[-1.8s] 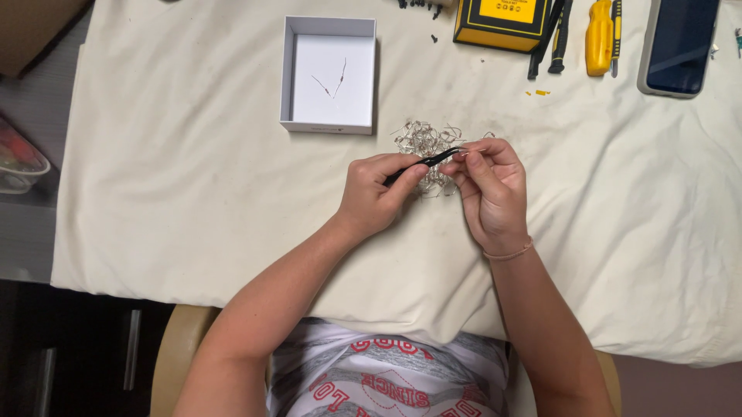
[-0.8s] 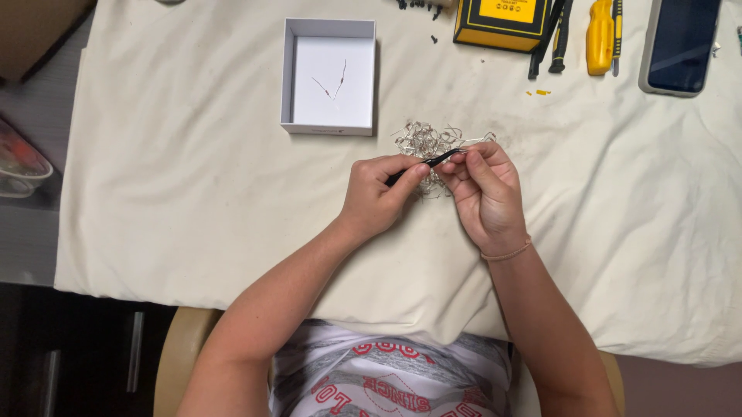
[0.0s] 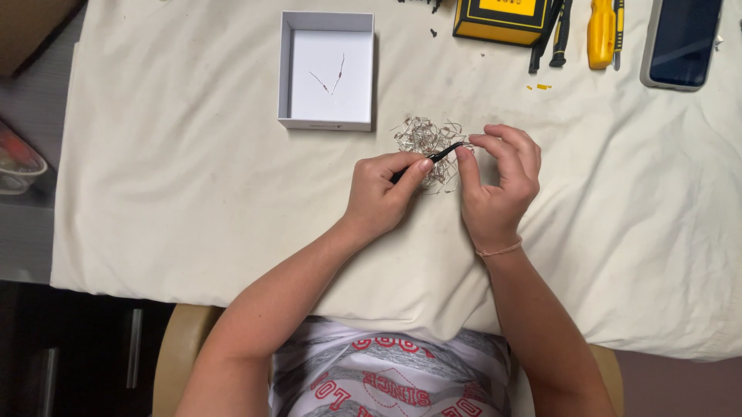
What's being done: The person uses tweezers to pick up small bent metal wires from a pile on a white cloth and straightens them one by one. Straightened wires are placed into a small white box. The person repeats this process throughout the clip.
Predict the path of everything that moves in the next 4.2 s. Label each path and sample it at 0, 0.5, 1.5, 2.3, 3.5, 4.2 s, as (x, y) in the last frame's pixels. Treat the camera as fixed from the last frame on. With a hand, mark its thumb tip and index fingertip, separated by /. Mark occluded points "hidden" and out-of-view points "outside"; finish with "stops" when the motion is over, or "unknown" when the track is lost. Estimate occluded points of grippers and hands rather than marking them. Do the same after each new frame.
curved black tweezers: (428, 161) (431, 162) (427, 167) (423, 159) (437, 182) (440, 187)
thin metal wire with small bead: (467, 145) (469, 144) (465, 156) (460, 150) (469, 174) (480, 182)
left hand: (424, 160)/(433, 168) (428, 163)/(434, 169) (425, 168)/(431, 171) (422, 159)/(428, 166) (433, 182)/(435, 183) (435, 187)/(443, 192)
right hand: (459, 145)/(472, 140) (468, 144)/(459, 156) (464, 163)/(467, 156) (458, 161)/(461, 151) (472, 164)/(457, 175) (482, 179)/(475, 176)

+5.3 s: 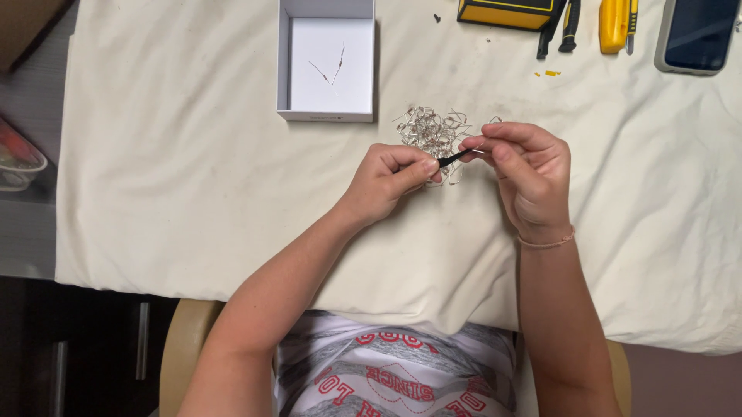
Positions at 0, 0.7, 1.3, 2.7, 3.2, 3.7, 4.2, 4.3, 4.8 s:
curved black tweezers: (437, 164) (439, 162) (357, 103) (406, 144) (418, 153) stops
thin metal wire with small bead: (478, 151) (471, 147) (383, 77) (325, 74) stops
thin bent metal wire: (495, 120) (495, 120) hidden (473, 140) (463, 139) stops
left hand: (437, 161)/(443, 173) (441, 160)/(445, 174) (355, 101)/(367, 111) (407, 149)/(400, 155) (414, 160)/(408, 163) (415, 158)/(411, 165) (419, 159)/(418, 167) (420, 156)/(421, 165) (419, 156)/(425, 165)
right hand: (493, 148)/(488, 128) (472, 148)/(493, 123) (469, 145)/(493, 112) (478, 133)/(476, 134) (478, 136)/(473, 138) (476, 141)/(472, 144) (471, 141)/(467, 146) stops

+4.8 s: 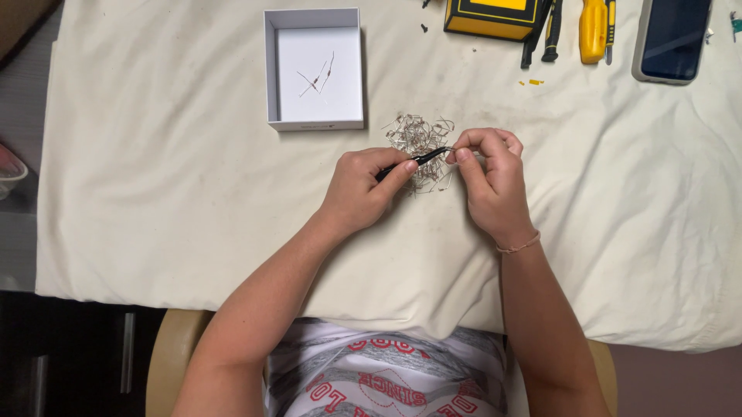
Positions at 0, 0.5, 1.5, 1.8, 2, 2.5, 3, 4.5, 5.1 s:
thin bent metal wire: (451, 151) (451, 154) (453, 164) (455, 148) (445, 148) (445, 145) (445, 144) (446, 154) (441, 167)
right hand: (462, 147)/(454, 153) (459, 149)/(451, 156) (457, 155)/(450, 156) (475, 146)/(477, 132) (434, 154)/(446, 154) (441, 146)/(453, 148) (441, 146)/(444, 152) (440, 163)/(443, 153) (441, 167)/(436, 164)

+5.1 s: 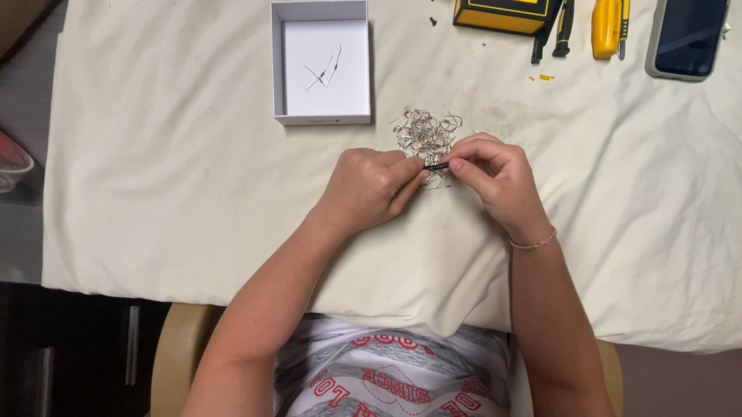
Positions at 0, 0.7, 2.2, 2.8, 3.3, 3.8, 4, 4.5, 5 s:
curved black tweezers: (422, 168) (430, 172) (422, 165) (448, 117) outside outside (597, 37) stops
straight black tweezers: (548, 16) (548, 16) (548, 16) (548, 16) hidden hidden hidden hidden (511, 63)
thin bent metal wire: (449, 162) (460, 164) (476, 134) (561, 105) (627, 110) (625, 114) (612, 116) (607, 115) (589, 120)
left hand: (422, 171)/(420, 170) (429, 176)/(427, 174) (420, 165)/(427, 169) (439, 131)/(440, 119) (581, 26)/(579, 7) outside/(569, 2) outside (555, 15)/outside (511, 66)/(509, 34)
right hand: (448, 162)/(444, 159) (467, 156)/(459, 153) (475, 139)/(474, 131) (556, 111)/(558, 106) (626, 119)/(628, 114) (624, 124)/(623, 120) (612, 125)/(612, 122) (608, 123)/(605, 121) (595, 127)/(600, 122)

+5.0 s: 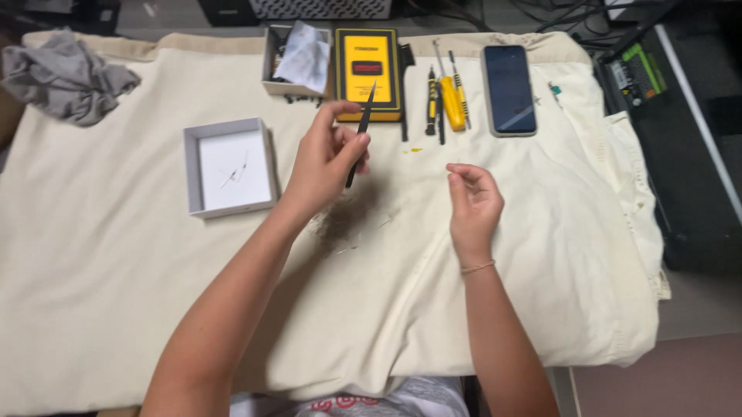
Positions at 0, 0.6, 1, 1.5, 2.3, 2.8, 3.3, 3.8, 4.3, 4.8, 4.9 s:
straight black tweezers: (362, 133) (312, 205) (301, 213) (302, 212) (297, 214) (302, 210) (301, 214) (301, 208) (301, 212) (295, 215) (293, 213)
thin bent metal wire: (449, 168) (357, 175) (344, 191) (335, 191) (333, 193) (332, 193) (328, 202) (332, 193) stops
left hand: (363, 135)/(358, 111) (313, 208)/(323, 190) (301, 216)/(314, 198) (301, 216)/(312, 206) (298, 217)/(310, 206) (295, 216)/(305, 210) (296, 222)/(305, 215) (294, 216)/(303, 202) (296, 218)/(309, 207) (295, 220)/(305, 214) (291, 215)/(305, 203)
right hand: (455, 173)/(458, 168) (360, 182)/(359, 178) (347, 195)/(349, 185) (343, 190)/(370, 189) (343, 192)/(369, 195) (336, 196)/(339, 191) (330, 197)/(330, 192) (338, 194)/(326, 184) (338, 195)/(353, 183) (335, 194)/(348, 189) (338, 195)/(340, 189)

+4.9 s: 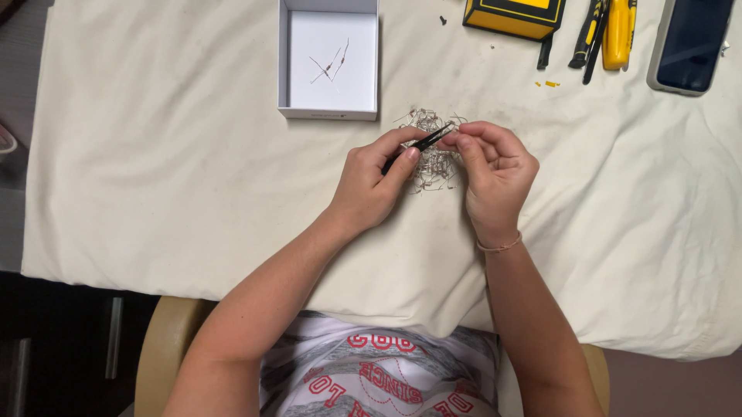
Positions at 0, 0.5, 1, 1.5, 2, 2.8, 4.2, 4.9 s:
straight black tweezers: (416, 148) (419, 151) (419, 151) (418, 149) (422, 153) (429, 167) (429, 169) (425, 162)
thin bent metal wire: (456, 131) (458, 132) (455, 133) (448, 140) (447, 144) (464, 161) (464, 162) (460, 154)
left hand: (411, 150)/(427, 139) (416, 151)/(429, 151) (413, 152)/(430, 151) (415, 152)/(417, 153) (415, 159)/(414, 157) (422, 167)/(434, 168) (422, 169)/(434, 170) (419, 166)/(428, 165)
right hand: (461, 136)/(465, 129) (472, 131)/(485, 126) (462, 139)/(483, 135) (451, 143)/(449, 132) (453, 141)/(448, 132) (467, 166)/(451, 156) (465, 174)/(459, 155) (461, 161)/(458, 135)

